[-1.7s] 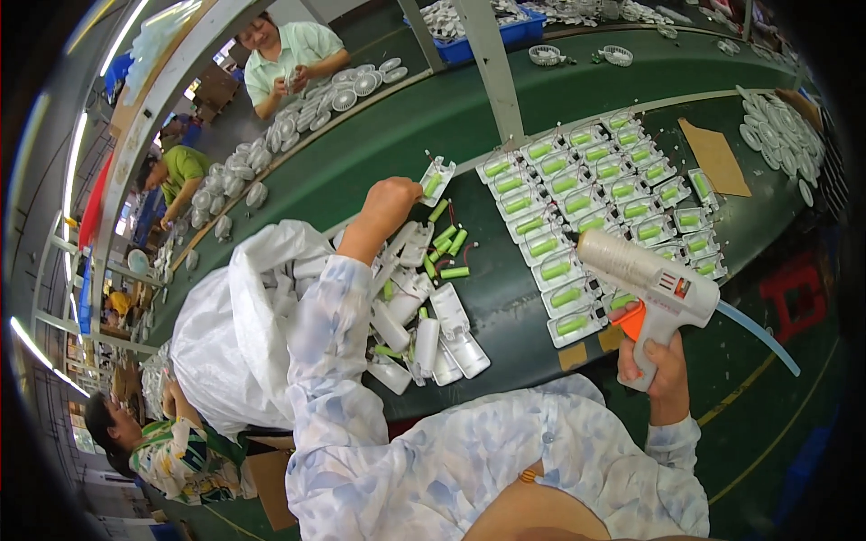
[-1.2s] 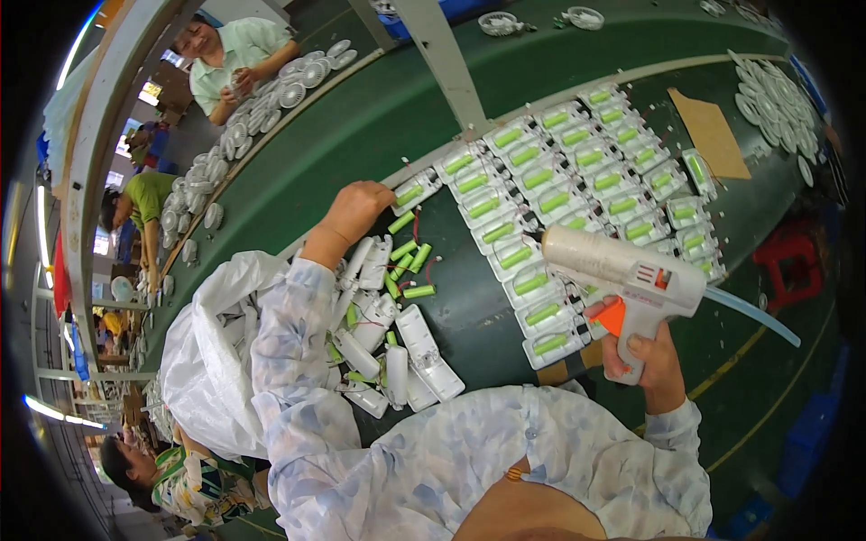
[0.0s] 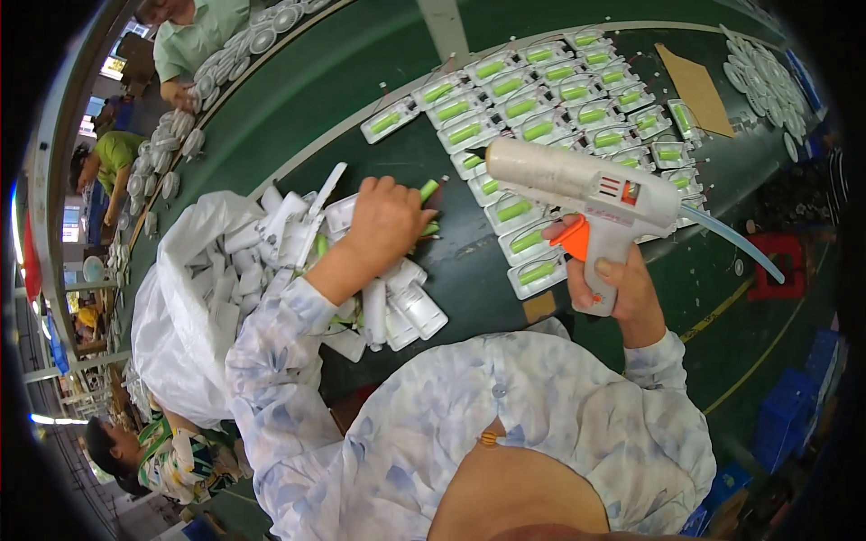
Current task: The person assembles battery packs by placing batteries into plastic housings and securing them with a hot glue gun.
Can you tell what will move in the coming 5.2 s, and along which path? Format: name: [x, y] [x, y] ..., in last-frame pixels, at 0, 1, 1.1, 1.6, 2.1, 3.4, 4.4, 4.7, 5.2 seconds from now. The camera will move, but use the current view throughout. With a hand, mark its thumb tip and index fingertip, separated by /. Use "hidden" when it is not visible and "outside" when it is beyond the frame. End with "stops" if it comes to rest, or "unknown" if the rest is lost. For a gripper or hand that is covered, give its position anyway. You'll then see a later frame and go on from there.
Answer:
white hot glue gun: [595, 189] [588, 186] [584, 185] [580, 190] [578, 187] [502, 96] [459, 119] stops
white plastic housing: [341, 214] [417, 177] [418, 172] stops
green battery with wires: hidden hidden hidden hidden hidden [375, 187] hidden hidden [353, 158]
green battery with wires: [426, 191] [455, 240] stops
left hand: [426, 218]/[410, 208] [396, 172]/[394, 173] [395, 172]/[393, 172] [348, 193]/[346, 176] [394, 173]/[392, 172] [375, 173]/[377, 162] [361, 156]/[360, 155] [359, 153]/[357, 152] [358, 146]/[355, 147]
right hand: [602, 264]/[566, 217] [589, 254]/[560, 212] [590, 251]/[561, 209] [583, 257]/[554, 214] [582, 250]/[552, 213] [516, 159]/[495, 143] [472, 166]/[474, 170] [471, 169]/[475, 175] [469, 165]/[485, 179]

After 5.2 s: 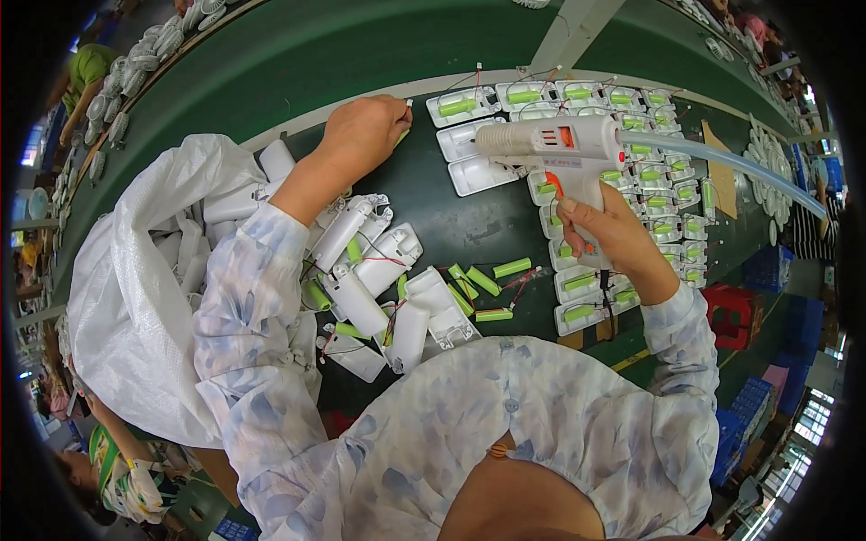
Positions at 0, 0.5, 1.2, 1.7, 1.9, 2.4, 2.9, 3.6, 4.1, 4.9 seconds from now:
white hot glue gun: [562, 149] [581, 164] [600, 212] [610, 196] [595, 163] [579, 152] [570, 148] [587, 168] [593, 185] [574, 194]
green battery with wires: [402, 135] [478, 141] stops
green battery with wires: hidden hidden hidden hidden hidden hidden hidden [469, 209] [377, 144] [425, 155]
left hand: [407, 122]/[401, 121] [479, 129]/[478, 122] [646, 168]/[652, 146] [655, 172]/[667, 142] [482, 204]/[480, 197] [511, 282]/[519, 267] [513, 287]/[521, 278] [472, 192]/[477, 180] [380, 131]/[378, 121] [378, 138]/[380, 134]
right hand: [562, 200]/[562, 214] [583, 217]/[562, 206] [587, 225]/[568, 221] [585, 233]/[575, 227] [594, 220]/[582, 214] [577, 207]/[561, 202] [567, 200]/[553, 202] [589, 222]/[566, 208] [592, 240]/[575, 230] [576, 247]/[565, 252]

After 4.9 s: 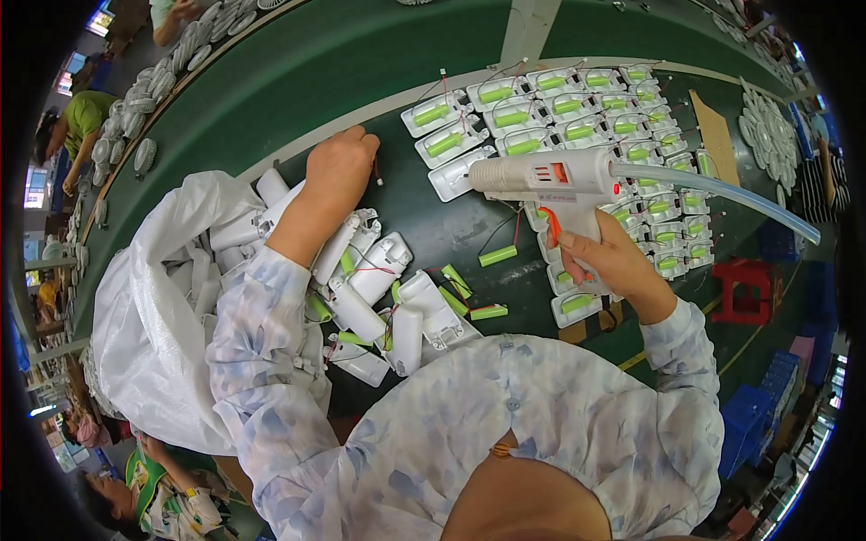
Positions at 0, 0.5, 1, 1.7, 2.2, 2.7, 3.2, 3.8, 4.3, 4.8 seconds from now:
white hot glue gun: [555, 183] [565, 189] [585, 199] [561, 178] [568, 191] [577, 184] [590, 203] [591, 209] [600, 201] [613, 205]
green battery with wires: [406, 165] [441, 169] [449, 170] [458, 171] stops
white plastic housing: hidden hidden hidden hidden hidden hidden hidden [324, 209] [338, 217] [484, 222]
green battery with wires: [498, 256] [498, 256] [498, 256] [498, 256] [498, 256] [502, 254] [503, 340] stops
left hand: [366, 155]/[367, 150] [441, 154]/[448, 145] [465, 164]/[480, 165] [409, 167]/[426, 143] [418, 165]/[433, 143] [488, 269]/[485, 256] [420, 266]/[418, 245] [314, 239]/[318, 210] [313, 224]/[315, 196] [459, 261]/[474, 238]
right hand: [561, 235]/[554, 242] [570, 242]/[549, 235] [581, 251]/[560, 238] [561, 231]/[550, 233] [567, 246]/[558, 248] [581, 241]/[556, 231] [597, 262]/[567, 242] [599, 268]/[573, 244] [605, 263]/[575, 243] [611, 264]/[586, 239]

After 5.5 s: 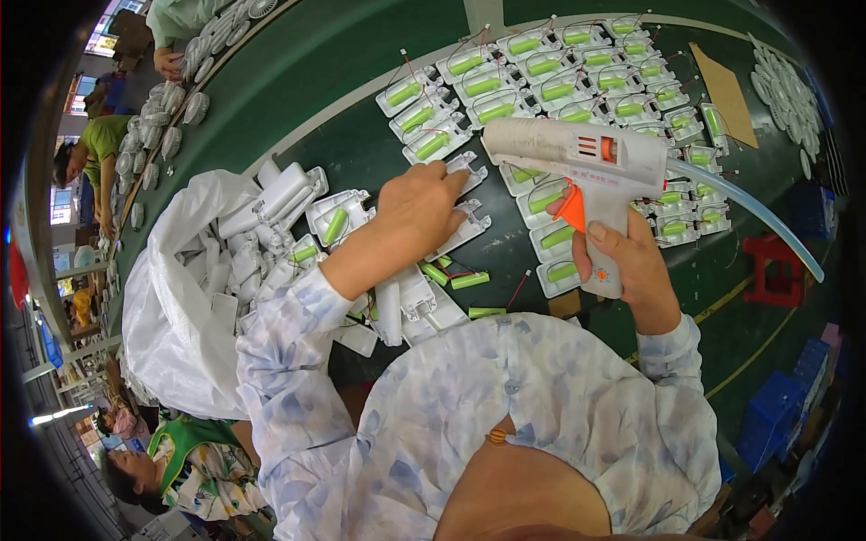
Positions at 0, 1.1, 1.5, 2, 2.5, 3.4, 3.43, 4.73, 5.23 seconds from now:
white hot glue gun: [590, 158] [560, 170] [560, 171] [561, 172] [567, 166] [544, 171] [544, 172] [530, 169] [542, 169]
white plastic housing: [463, 173] [439, 169] stops
white plastic housing: [464, 225] [466, 206] [458, 199] stops
green battery with wires: [431, 254] [431, 254] [431, 254] [431, 254] [431, 254] hidden hidden hidden [402, 160]
left hand: [455, 216]/[457, 184] [429, 253]/[429, 246] [423, 223]/[406, 204] [444, 229]/[428, 200] [437, 228]/[427, 215] [419, 259]/[433, 251] [420, 262]/[435, 252] [369, 152]/[369, 151] [399, 142]/[404, 138]
right hand: [591, 224]/[565, 200] [568, 238]/[550, 216] [565, 235]/[544, 216] [563, 238]/[546, 214] [567, 235]/[548, 210] [548, 238]/[531, 218] [547, 237]/[532, 218] [542, 231]/[530, 222] [548, 229]/[540, 229]

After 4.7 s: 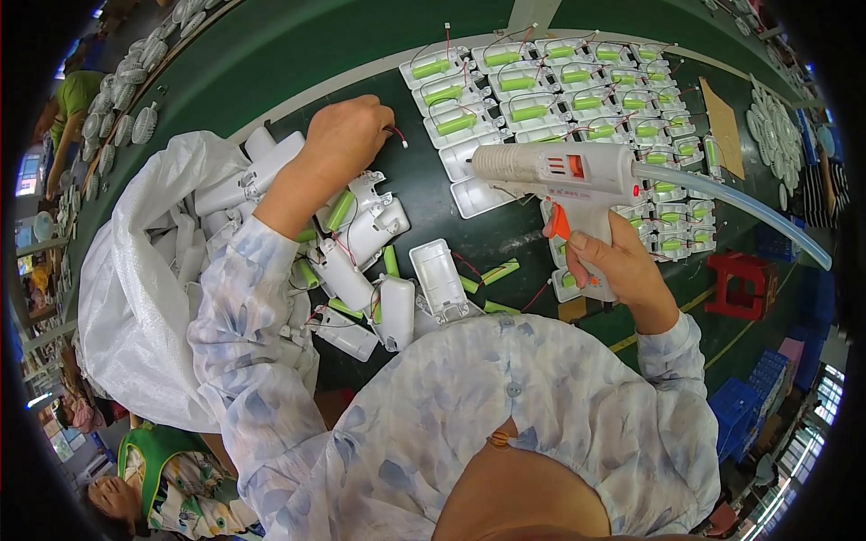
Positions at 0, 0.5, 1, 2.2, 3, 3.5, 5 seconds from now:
white hot glue gun: [566, 174] [576, 176] [584, 188] [587, 183] [596, 193] [597, 213] [593, 240]
green battery with wires: hidden [428, 144] hidden [470, 153] stops
green battery with wires: [501, 272] [501, 272] [501, 272] [513, 270] [403, 121] [373, 129] [483, 199]
left hand: [381, 130]/[381, 128] [426, 123]/[432, 120] [480, 144]/[484, 143] [500, 278]/[494, 267] [375, 137]/[394, 126] [356, 119]/[361, 97] [485, 182]/[497, 176]
right hand: [574, 236]/[554, 226] [579, 236]/[564, 234] [584, 248]/[567, 230] [581, 237]/[567, 241] [594, 250]/[572, 231] [596, 274]/[576, 257] [590, 298]/[576, 265]

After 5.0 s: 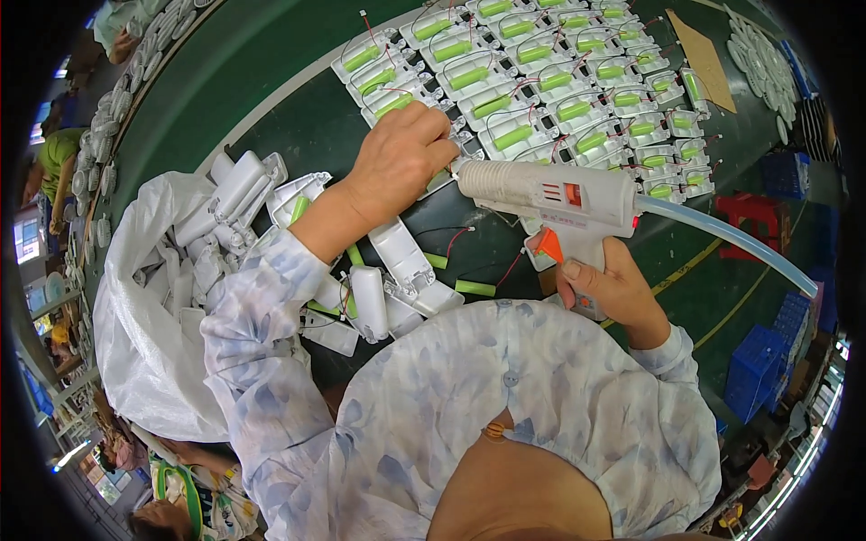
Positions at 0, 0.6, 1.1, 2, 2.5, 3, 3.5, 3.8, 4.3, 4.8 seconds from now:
white hot glue gun: [562, 200] [558, 180] [564, 184] [580, 229] [568, 242] [574, 244] [578, 248] [579, 237] [579, 246] [583, 231]
white plastic housing: [401, 254] [411, 266] [455, 221] [462, 208] stops
green battery with wires: [434, 260] [434, 260] [434, 260] [409, 270] [396, 200] [456, 194] [456, 201] stops
green battery with wires: [475, 288] [475, 288] [475, 288] [475, 288] [475, 288] [475, 288] [475, 288] [475, 288] [485, 285] [355, 206]
left hand: [438, 160]/[448, 151] [404, 238]/[410, 233] [430, 212]/[429, 202] [414, 274]/[412, 259] [402, 207]/[390, 183] [450, 204]/[452, 196] [467, 198]/[466, 192] [459, 255]/[455, 246] [468, 292]/[460, 286] [349, 222]/[334, 213]
right hand: [565, 265]/[549, 230] [556, 242]/[540, 239] [565, 251]/[548, 237] [582, 290]/[565, 256] [572, 299]/[558, 288] [575, 300]/[560, 259] [580, 305]/[563, 258] [579, 294]/[563, 262] [578, 300]/[565, 284] [587, 292]/[564, 267]

